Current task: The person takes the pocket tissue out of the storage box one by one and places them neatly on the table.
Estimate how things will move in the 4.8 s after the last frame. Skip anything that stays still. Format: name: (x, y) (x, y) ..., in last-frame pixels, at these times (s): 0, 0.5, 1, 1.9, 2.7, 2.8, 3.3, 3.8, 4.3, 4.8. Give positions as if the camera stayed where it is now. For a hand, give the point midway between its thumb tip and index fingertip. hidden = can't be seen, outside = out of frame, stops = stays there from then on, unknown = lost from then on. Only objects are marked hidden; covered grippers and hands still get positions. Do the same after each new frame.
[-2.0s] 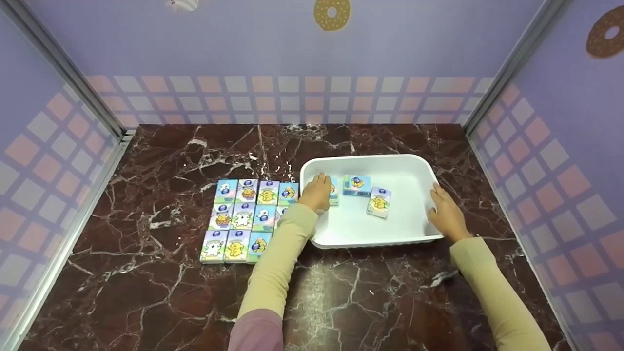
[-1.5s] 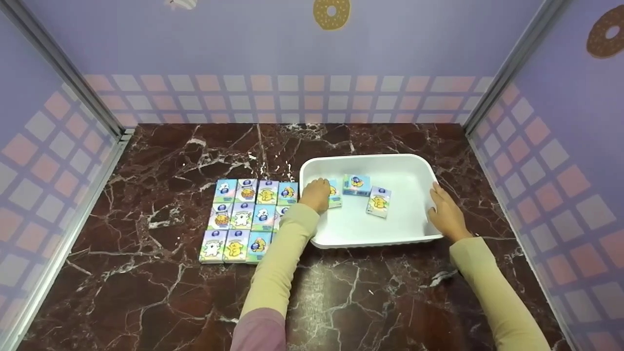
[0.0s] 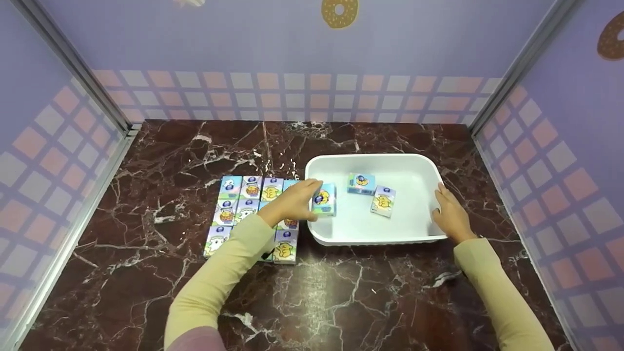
blue pocket tissue pack: (324, 199) (299, 226) (288, 261) (277, 282) stops
left hand: (316, 196) (294, 221) (282, 253) (271, 276) (272, 278) (271, 277) (293, 254) (318, 222) unknown

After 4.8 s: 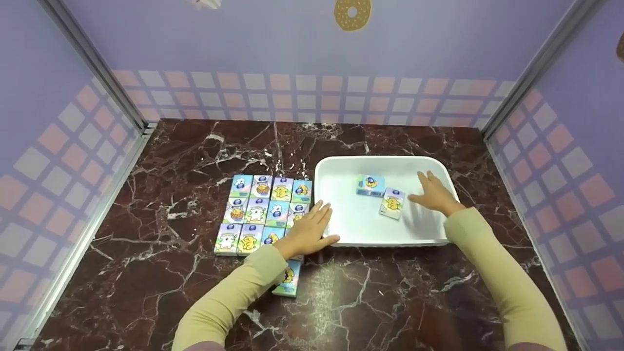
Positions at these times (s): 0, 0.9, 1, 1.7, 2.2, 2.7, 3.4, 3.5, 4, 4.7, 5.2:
blue pocket tissue pack: (371, 184) (367, 184) (364, 185) (350, 188) stops
purple and yellow pocket tissue pack: (392, 203) (392, 203) (392, 203) (371, 216) (360, 225) stops
right hand: (411, 181) (370, 181) (368, 183) (358, 196) (350, 206) (371, 191) (442, 199) (446, 200) stops

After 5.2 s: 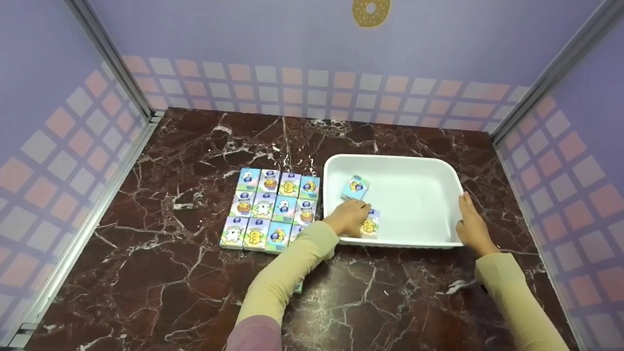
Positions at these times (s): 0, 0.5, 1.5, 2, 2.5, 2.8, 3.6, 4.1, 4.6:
purple and yellow pocket tissue pack: (369, 223) (363, 213) (325, 217) (298, 229) (278, 248) (269, 259) (270, 270) stops
left hand: (361, 215) (355, 205) (320, 211) (293, 224) (273, 243) (264, 253) (264, 262) (266, 266) (270, 265)

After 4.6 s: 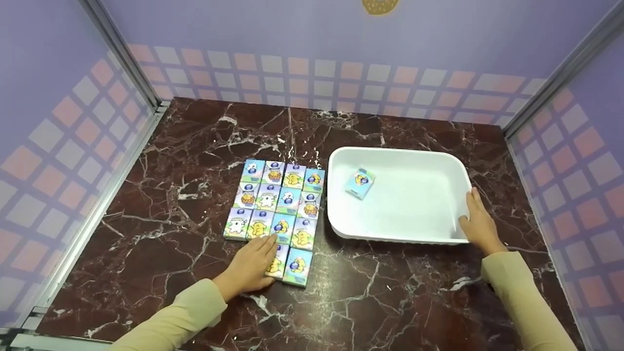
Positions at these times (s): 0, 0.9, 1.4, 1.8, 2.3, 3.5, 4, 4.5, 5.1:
blue pocket tissue pack: (360, 182) (360, 182) (360, 182) (360, 182) (362, 182) (364, 201) (367, 203) (367, 206) (365, 196)
left hand: (273, 257) (304, 224) (342, 193) (354, 184) (354, 180) (359, 185) (361, 195) (361, 198) (361, 189)

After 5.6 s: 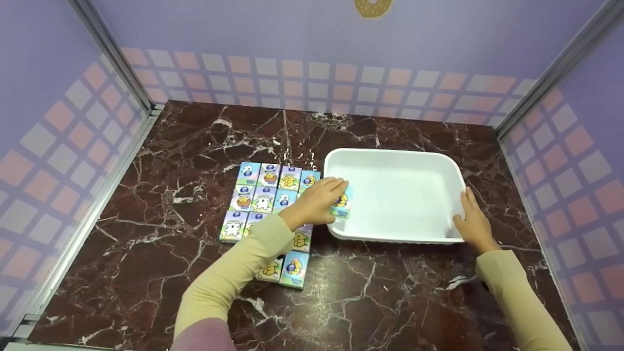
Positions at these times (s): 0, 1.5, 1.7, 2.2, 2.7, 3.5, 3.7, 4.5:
blue pocket tissue pack: (341, 200) (255, 244) (249, 252) (243, 261) stops
left hand: (337, 195) (251, 238) (245, 245) (241, 254) (244, 254) (262, 233) (266, 219) (287, 156)

